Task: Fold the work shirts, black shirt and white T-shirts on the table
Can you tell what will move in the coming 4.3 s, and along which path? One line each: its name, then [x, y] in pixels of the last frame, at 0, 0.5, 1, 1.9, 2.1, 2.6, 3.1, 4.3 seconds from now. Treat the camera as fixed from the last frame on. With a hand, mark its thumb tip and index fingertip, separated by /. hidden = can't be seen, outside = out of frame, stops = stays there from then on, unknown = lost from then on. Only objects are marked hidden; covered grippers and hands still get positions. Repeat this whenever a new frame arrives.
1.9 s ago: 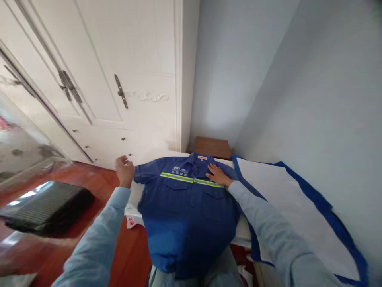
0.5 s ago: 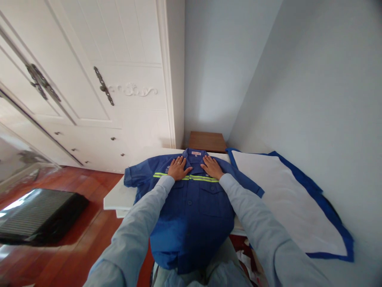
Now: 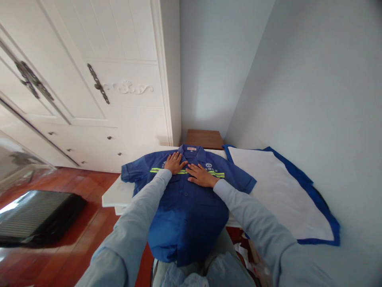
blue work shirt with reflective stripe: [186, 197] [186, 196] [180, 194] [178, 195] stops
left hand: [186, 162]/[182, 154] [184, 160]/[180, 153] [179, 159]/[175, 152] [174, 159]/[172, 152] [175, 158]/[173, 152] [193, 182]/[190, 169] stops
right hand: [188, 178]/[185, 169] [198, 180]/[198, 170] unknown

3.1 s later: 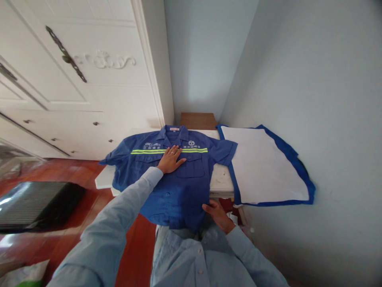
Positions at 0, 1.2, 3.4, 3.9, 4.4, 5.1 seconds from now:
left hand: [185, 160]/[182, 149] [184, 159]/[182, 150] [180, 156]/[181, 151] [180, 154]/[180, 150] [179, 154]/[180, 150] [182, 161]/[182, 153]

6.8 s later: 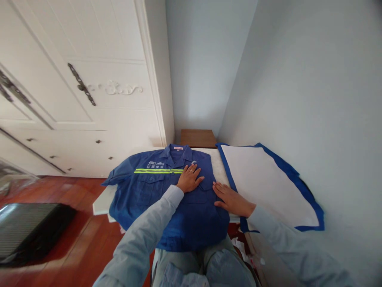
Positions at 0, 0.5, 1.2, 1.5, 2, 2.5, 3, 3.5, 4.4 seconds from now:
blue work shirt with reflective stripe: [172, 194] [172, 201] [173, 202] [175, 204] [177, 202] [175, 199] [174, 201] stops
left hand: [204, 177]/[202, 169] [136, 169]/[133, 164] [138, 172]/[129, 151] [134, 184]/[134, 173] [138, 197]/[135, 185] [124, 215]/[116, 204] [123, 241]/[126, 249] [99, 274]/[116, 272] [125, 259]/[120, 249]
right hand: [214, 204]/[211, 188] [203, 186]/[195, 184] [145, 190]/[139, 192] [152, 205]/[149, 214] [141, 173]/[141, 164] [144, 166]/[147, 159] stops

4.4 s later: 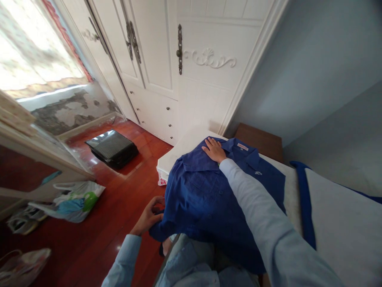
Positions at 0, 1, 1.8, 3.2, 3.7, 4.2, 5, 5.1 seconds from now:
blue work shirt with reflective stripe: [218, 198] [218, 198] [217, 197] [218, 196] [217, 196] [223, 196] [227, 188] [228, 188]
left hand: [167, 214]/[165, 203] [157, 203]/[154, 204] [150, 202]/[147, 207] [158, 206]/[155, 214] [154, 200]/[154, 204] [207, 172]/[207, 161] [233, 171]/[227, 158] [233, 171]/[227, 157]
right hand: [203, 147]/[205, 140] [203, 146]/[205, 141] [203, 147]/[205, 141] [203, 146]/[205, 140] [202, 148]/[205, 141] [224, 176]/[228, 162] [253, 177]/[248, 170] [249, 179]/[245, 169]

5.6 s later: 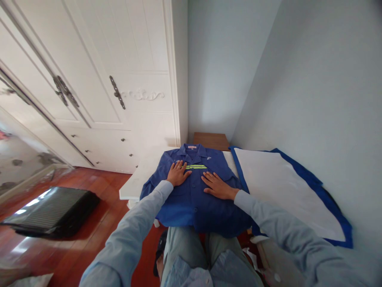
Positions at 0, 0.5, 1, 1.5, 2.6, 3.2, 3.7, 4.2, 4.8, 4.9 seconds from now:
left hand: [190, 171]/[186, 163] [189, 172]/[186, 164] [185, 170]/[183, 162] [193, 174]/[192, 166] [195, 178]/[194, 168] [195, 177]/[193, 168] [209, 166]/[205, 163] [222, 168]/[220, 161] stops
right hand: [203, 191]/[201, 178] [220, 224]/[215, 205] [228, 242]/[220, 235] [219, 194]/[216, 185] [220, 195]/[223, 187] [230, 187]/[227, 181] [232, 174]/[228, 174] [235, 178]/[230, 176] [238, 190]/[226, 182] [238, 193]/[227, 185]

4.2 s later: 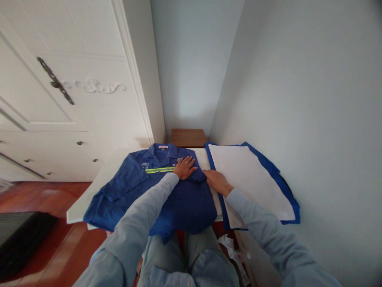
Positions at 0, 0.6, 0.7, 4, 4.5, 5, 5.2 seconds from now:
blue work shirt with reflective stripe: [158, 191] [159, 192] [159, 191] [160, 233] [158, 246] [138, 216] [149, 181]
right hand: [209, 178]/[204, 175] [212, 190]/[200, 182] [212, 192]/[201, 185] [242, 262]/[235, 244] [251, 238]/[246, 229] [208, 161]/[208, 161] [189, 142]/[190, 143]

